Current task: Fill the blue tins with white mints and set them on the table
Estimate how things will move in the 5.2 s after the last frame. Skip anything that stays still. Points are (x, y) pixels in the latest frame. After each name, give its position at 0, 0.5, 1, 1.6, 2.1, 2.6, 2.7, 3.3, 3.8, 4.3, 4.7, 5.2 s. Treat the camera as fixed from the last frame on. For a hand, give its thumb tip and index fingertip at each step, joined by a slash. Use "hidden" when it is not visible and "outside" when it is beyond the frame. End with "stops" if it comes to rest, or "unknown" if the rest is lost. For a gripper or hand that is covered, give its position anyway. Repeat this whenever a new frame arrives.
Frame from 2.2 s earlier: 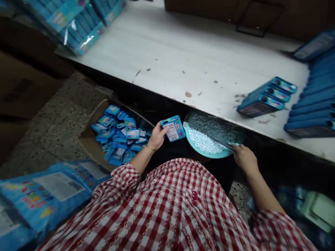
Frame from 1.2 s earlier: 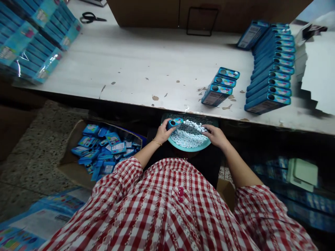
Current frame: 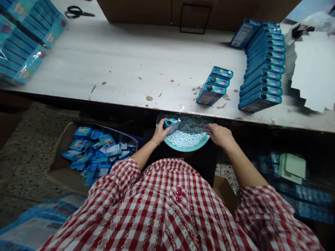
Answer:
narrow metal scoop: (202, 128) (185, 131) (191, 128) (200, 130) (184, 131) (191, 127) (189, 127) (193, 131) (187, 130) (190, 128) (191, 128) (198, 124)
left hand: (172, 128)/(169, 121) (169, 126)/(166, 120) (177, 131)/(177, 123) (172, 127)/(169, 121) (169, 126)/(166, 120) (175, 130)/(175, 122) (176, 130)/(177, 123) (172, 125)/(168, 122) (166, 127)/(163, 120) (176, 131)/(177, 124) (174, 133)/(176, 125) (169, 129)/(170, 120)
right hand: (205, 133)/(204, 129) (187, 134)/(186, 129) (198, 133)/(195, 128) (204, 134)/(203, 130) (185, 133)/(184, 129) (198, 132)/(195, 126) (197, 132)/(194, 125) (197, 135)/(196, 132) (190, 135)/(189, 130) (197, 133)/(194, 129) (199, 132)/(196, 128) (205, 131)/(203, 126)

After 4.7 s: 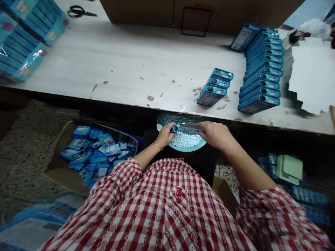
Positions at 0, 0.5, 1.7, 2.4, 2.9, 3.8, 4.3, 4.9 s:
narrow metal scoop: (192, 128) (199, 124) (190, 130) (206, 129) (239, 108) (225, 51) (250, 28) (199, 122)
blue mint tin: (177, 128) (174, 124) (176, 127) (173, 126) (206, 102) (230, 77) (245, 58) hidden
row of three blue mint tins: (215, 88) (215, 88) (215, 88) (215, 88) (215, 88) (235, 62) (247, 44) hidden
left hand: (174, 133)/(177, 125) (170, 129)/(171, 120) (172, 131)/(175, 124) (171, 130)/(168, 122) (202, 107)/(203, 94) (226, 83)/(222, 62) (239, 70)/(230, 52) (101, 145)/(86, 146)
right hand: (200, 132)/(197, 128) (206, 131)/(203, 126) (198, 135)/(194, 130) (210, 134)/(208, 129) (234, 117)/(234, 116) (230, 59)/(228, 54) (252, 42)/(253, 29) (196, 132)/(197, 130)

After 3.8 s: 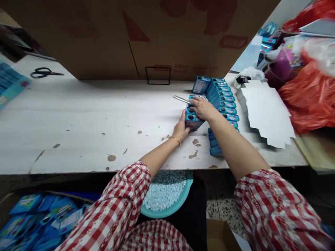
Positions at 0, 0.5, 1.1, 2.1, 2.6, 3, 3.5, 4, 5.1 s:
narrow metal scoop: (184, 100) (200, 82) (169, 181) (155, 184) (143, 178) (145, 180) (141, 183) (157, 194) (175, 187)
blue mint tin: (195, 121) (204, 103) hidden hidden hidden hidden hidden hidden hidden
row of three blue mint tins: (195, 109) (203, 92) hidden hidden hidden hidden hidden hidden hidden
left hand: (192, 127)/(185, 110) (203, 112)/(191, 98) (45, 230)/(18, 238) unknown
right hand: (190, 107)/(188, 102) (205, 92)/(204, 83) (167, 197)/(169, 189) (151, 200)/(161, 193) (140, 190)/(149, 183) (141, 193)/(151, 186) (138, 196)/(146, 187) (156, 210)/(161, 198) (179, 200)/(180, 190)

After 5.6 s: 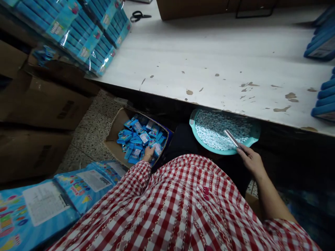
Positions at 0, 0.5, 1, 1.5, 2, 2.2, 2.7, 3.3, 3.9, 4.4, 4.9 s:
narrow metal scoop: (233, 139) (236, 139) (221, 133) (221, 128) (227, 130) (227, 129) (219, 131) (230, 127) (234, 129) (219, 132) (234, 128)
blue mint tin: hidden (182, 126) (209, 132) (197, 123) (214, 128) (214, 128) (209, 130) (209, 124) (211, 125) (210, 130) (207, 123)
right hand: (238, 149)/(237, 144) (243, 146)/(242, 140) (220, 135)/(219, 134) (228, 136)/(226, 129) (235, 134)/(232, 129) (238, 133)/(234, 131) (220, 135)/(218, 132) (239, 135)/(235, 129) (245, 136)/(243, 130) (216, 134)/(216, 131) (242, 137)/(239, 131)

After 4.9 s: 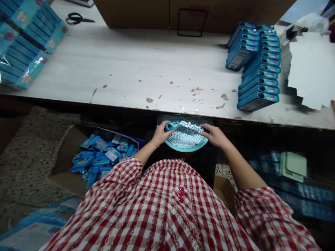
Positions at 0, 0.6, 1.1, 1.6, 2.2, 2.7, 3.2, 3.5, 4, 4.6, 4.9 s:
narrow metal scoop: (193, 127) (186, 128) (182, 131) (190, 128) (179, 124) (192, 118) (205, 111) (190, 131) (193, 136) (182, 133) (184, 129)
blue mint tin: (172, 126) (177, 129) (166, 125) (172, 125) (177, 131) (193, 109) (211, 85) stops
blue mint tin: hidden hidden hidden hidden hidden (127, 148) (127, 147) (124, 147) (149, 156) (155, 133) (160, 128)
left hand: (173, 130)/(171, 124) (178, 133)/(178, 126) (168, 126)/(164, 121) (173, 129)/(171, 123) (180, 135)/(179, 128) (128, 143)/(125, 140) (132, 145)/(129, 144) (118, 144)/(119, 143) (143, 168)/(153, 153) (154, 134)/(151, 129) (161, 130)/(158, 125)
right hand: (199, 133)/(197, 128) (194, 131)/(193, 128) (185, 134)/(183, 131) (197, 134)/(194, 129) (190, 132)/(187, 120) unknown

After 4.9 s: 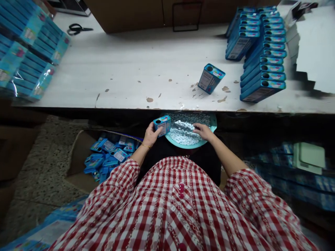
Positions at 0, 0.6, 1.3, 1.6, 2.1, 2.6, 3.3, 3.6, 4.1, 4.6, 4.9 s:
narrow metal scoop: (186, 125) (189, 123) (185, 127) (185, 127) (186, 124) (200, 127) (190, 124) (187, 124) (186, 123) (196, 128) (182, 128)
blue mint tin: (162, 126) (179, 125) (170, 122) (165, 120) (177, 124) (172, 120) (168, 119) (177, 123) (178, 123) (171, 121) (165, 120)
left hand: (163, 128)/(161, 123) (179, 129)/(180, 122) (169, 127)/(166, 121) (164, 125)/(161, 119) (175, 129)/(177, 122) (171, 126)/(169, 119) (168, 124)/(165, 118) (174, 128)/(175, 121) (175, 129)/(175, 121) (170, 126)/(169, 119) (165, 125)/(161, 119)
right hand: (193, 131)/(190, 126) (195, 127)/(194, 125) (186, 131)/(185, 128) (192, 132)/(190, 127) (192, 127)/(192, 126) (206, 131)/(204, 127) (198, 129)/(194, 125) (193, 127)/(193, 125) (192, 125)/(192, 124) (201, 132)/(200, 128) (181, 130)/(180, 127)

